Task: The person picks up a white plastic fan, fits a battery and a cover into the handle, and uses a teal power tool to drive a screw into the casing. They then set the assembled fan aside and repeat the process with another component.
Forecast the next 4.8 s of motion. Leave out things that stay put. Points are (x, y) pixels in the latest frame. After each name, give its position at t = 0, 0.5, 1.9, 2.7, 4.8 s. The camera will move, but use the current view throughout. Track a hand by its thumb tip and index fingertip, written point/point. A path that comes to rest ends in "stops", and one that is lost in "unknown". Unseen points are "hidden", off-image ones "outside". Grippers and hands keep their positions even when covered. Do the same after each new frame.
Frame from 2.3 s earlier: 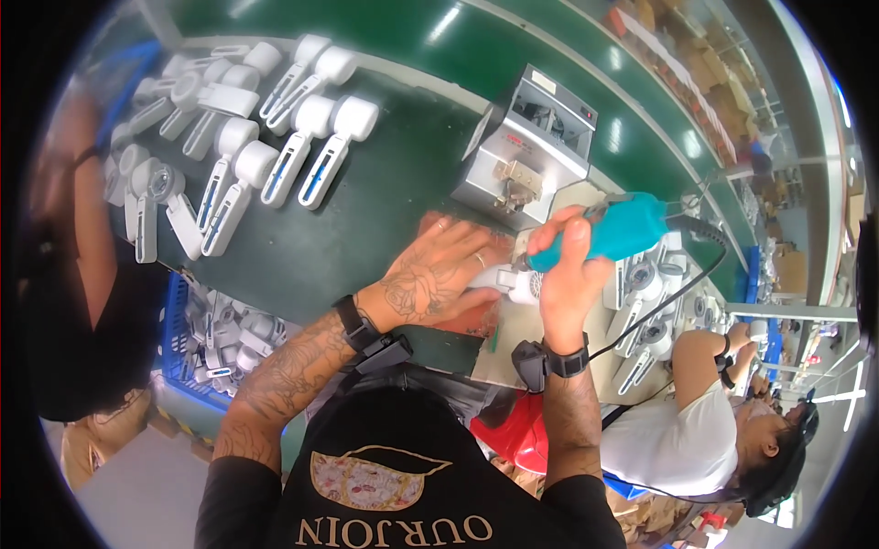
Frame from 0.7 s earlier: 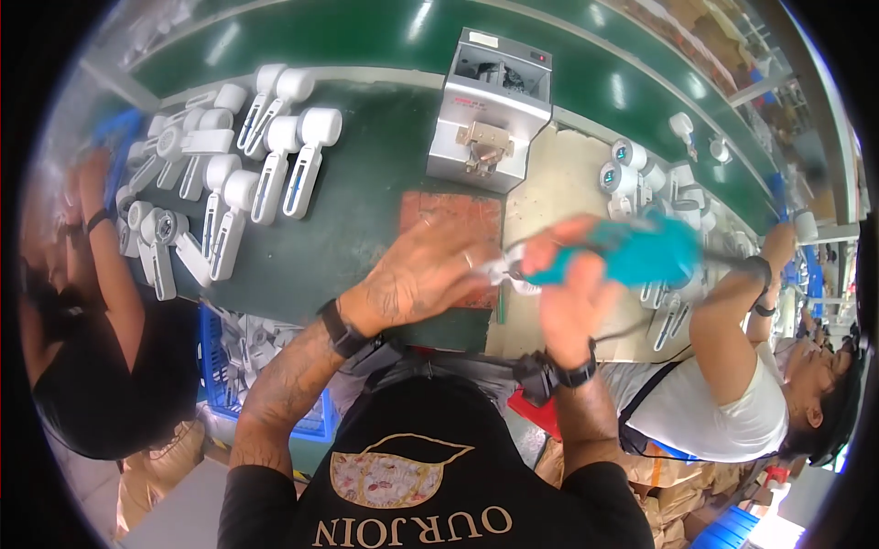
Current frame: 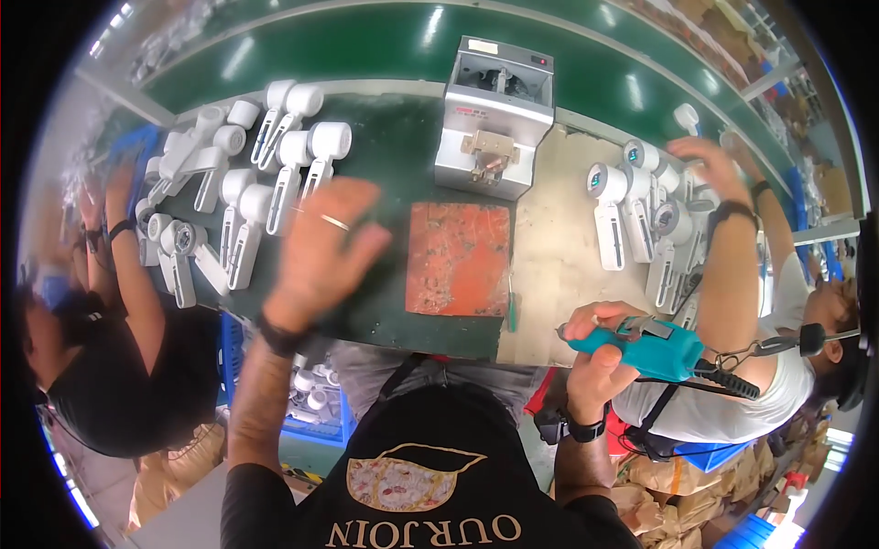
teal electric screwdriver: (640, 347) (633, 346) (642, 307) (550, 85) (567, 104)
white handheld fan: (608, 213) (608, 213) (586, 247) (466, 250) (477, 247)
left hand: (374, 235)/(372, 193) (425, 278)/(434, 254) (558, 270)/(550, 247) (491, 264)/(483, 228) (488, 264)/(490, 221)
right hand: (608, 362)/(604, 304) (603, 364)/(596, 305) (609, 311)/(599, 277) (515, 77)/(502, 84) (523, 88)/(509, 96)

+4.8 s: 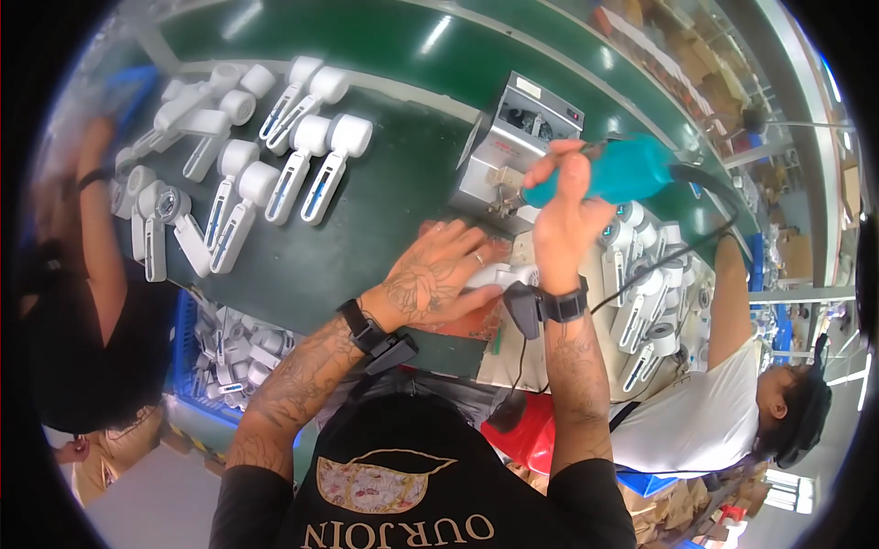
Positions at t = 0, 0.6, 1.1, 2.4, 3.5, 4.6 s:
teal electric screwdriver: (607, 174) (620, 277) (600, 273) (624, 395) (629, 405) (587, 167)
white handheld fan: (500, 277) (504, 280) (495, 267) (162, 96) hidden (163, 136)
white handheld fan: (613, 258) (613, 258) (613, 258) (613, 258) (607, 246) (491, 289)
left hand: (490, 290)/(498, 251) (491, 289)/(502, 258) (490, 281)/(506, 245) (159, 115)/(142, 122) (606, 252)/(585, 242) (498, 302)/(506, 269)
right hand: (579, 152)/(557, 151) (600, 274)/(570, 247) (551, 278)/(546, 264) (618, 409)/(596, 365) (616, 418)/(596, 373) (561, 151)/(542, 153)

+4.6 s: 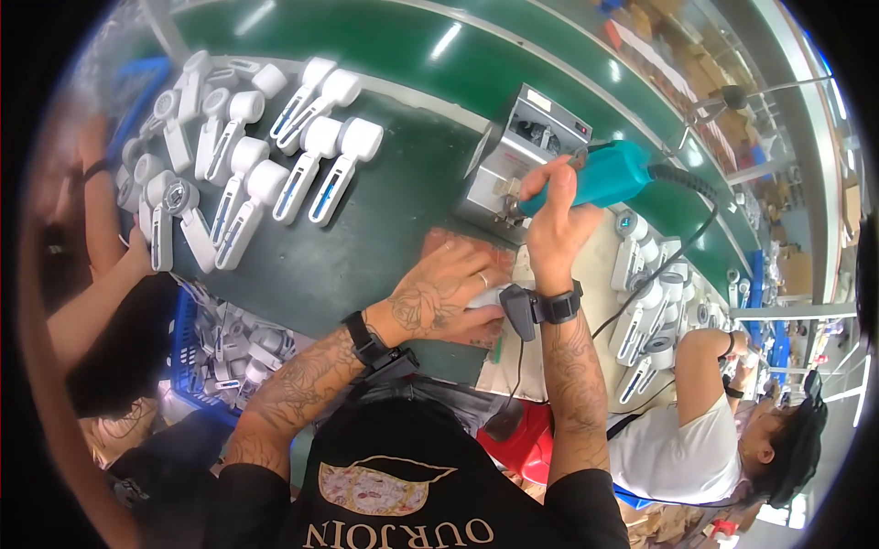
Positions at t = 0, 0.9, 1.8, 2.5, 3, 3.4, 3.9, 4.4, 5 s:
teal electric screwdriver: (591, 180) (599, 263) (623, 237) (594, 294) (681, 384) (638, 384) (656, 410) (656, 401) (647, 322)
white handheld fan: (492, 298) (503, 296) (505, 297) (494, 294) (485, 284) (236, 46) stops
white handheld fan: (635, 307) (635, 307) (635, 307) (635, 307) (635, 307) (635, 307) (635, 307) (634, 295) (518, 306)
left hand: (498, 310)/(507, 278) (499, 311)/(501, 278) (490, 298)/(502, 274) (486, 303)/(504, 267) (444, 289)/(443, 254) (248, 141)/(227, 122) (640, 302)/(630, 284) (631, 309)/(615, 294) (505, 318)/(516, 295)
right hand: (566, 163)/(547, 164) (567, 256)/(545, 254) (598, 218)/(568, 212) (557, 298)/(543, 279) (665, 379)/(637, 335) (606, 381)/(593, 352) (629, 417)/(610, 378) (628, 405)/(610, 368) (629, 309)/(610, 293)

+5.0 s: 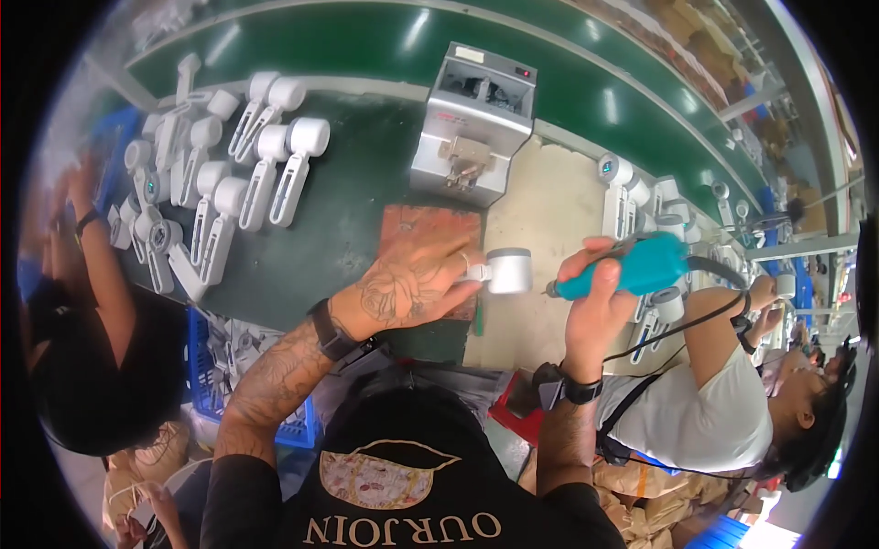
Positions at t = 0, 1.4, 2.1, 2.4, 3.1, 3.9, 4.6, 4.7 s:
teal electric screwdriver: (626, 269) (545, 223) stops
white handheld fan: (486, 272) (439, 281) (444, 295) stops
white fan handle cover: hidden (476, 332) (488, 327) (473, 340) (480, 325) (480, 318) (454, 327) (457, 326)
left hand: (475, 287)/(483, 261) (427, 288)/(464, 282) (430, 298)/(465, 287) (425, 293)/(463, 285) (429, 297)/(460, 287) (448, 311)/(465, 288) (408, 293)/(455, 286) (411, 296)/(457, 288)
right hand: (609, 257)/(589, 243) (466, 338)/(486, 289) (471, 327)/(495, 285) (474, 331)/(478, 304) (467, 336)/(490, 298) (473, 325)/(496, 294) (445, 335)/(460, 293) (445, 332)/(463, 292)

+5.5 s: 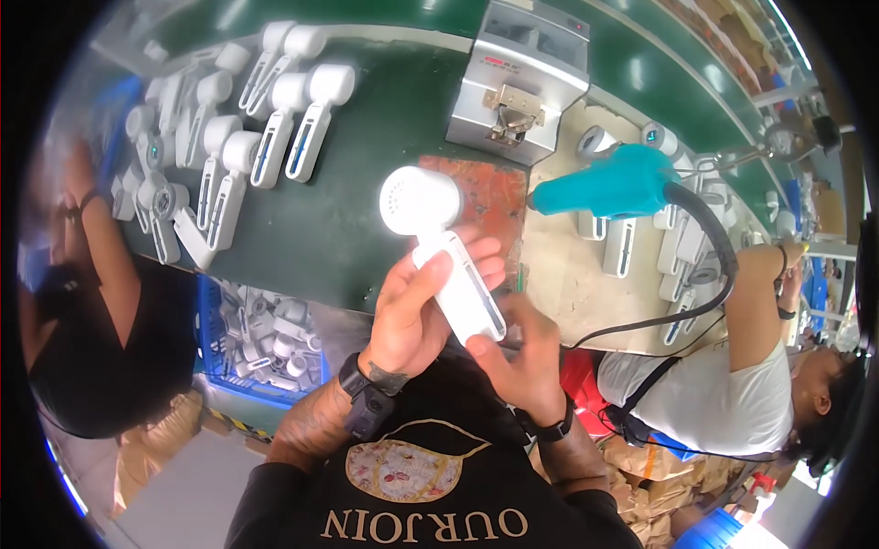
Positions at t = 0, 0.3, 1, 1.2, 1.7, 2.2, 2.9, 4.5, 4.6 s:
teal electric screwdriver: (607, 185) (607, 185) (607, 185) (623, 199) (653, 265) (650, 284) (721, 267) (633, 173) (630, 169)
white handheld fan: (439, 250) (433, 245) (454, 229) (474, 226) (496, 211) (485, 238) (533, 233) (519, 231) (521, 231)
left hand: (442, 254)/(472, 230) (425, 244)/(453, 219) (469, 256)/(465, 247) (480, 261)/(461, 231) (476, 232)/(488, 196) (469, 265)/(470, 229) (518, 241)/(524, 206) (510, 242)/(517, 203) (508, 243)/(515, 205)
right hand: (468, 338)/(487, 309) (458, 321)/(471, 322) (576, 290)/(587, 251) (597, 202)/(631, 173) (618, 251)/(629, 215) (637, 293)/(618, 235) (719, 268)/(661, 204) (596, 164)/(570, 167) (597, 154)/(570, 160)

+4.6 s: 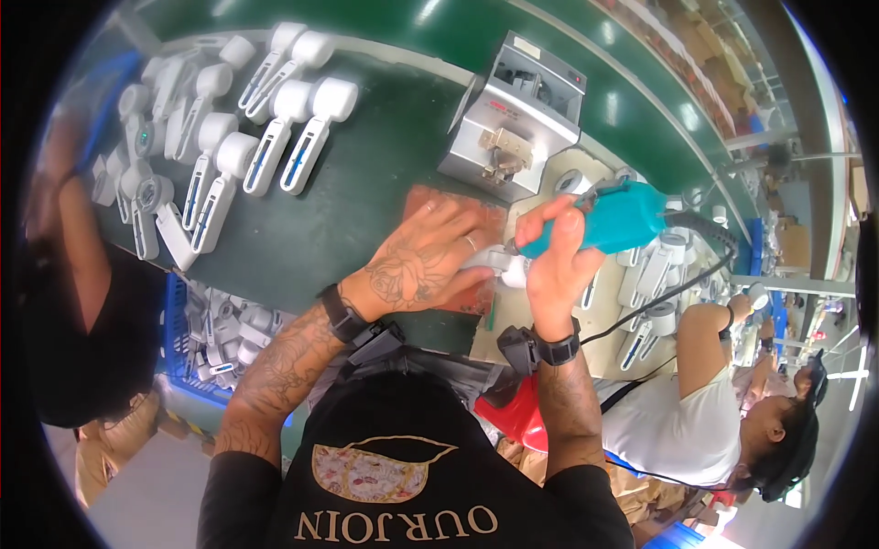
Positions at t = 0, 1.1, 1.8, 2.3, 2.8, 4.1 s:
teal electric screwdriver: (599, 224) (615, 272) (633, 310) (627, 376) (626, 403) (594, 131)
white handheld fan: (494, 262) (496, 263) (508, 297) (186, 99) hidden hidden
white handheld fan: (573, 188) (573, 188) (573, 188) (573, 188) (577, 214) (495, 255)
left hand: (481, 271)/(491, 238) (481, 270)/(494, 241) (474, 306)/(486, 282) (186, 123)/(163, 112) (585, 245)/(562, 223) (488, 265)/(503, 231)
right hand: (572, 206)/(547, 205) (587, 268)/(563, 233) (619, 298)/(583, 269) (621, 383)/(587, 334) (604, 423)/(581, 363) (566, 114)/(543, 117)

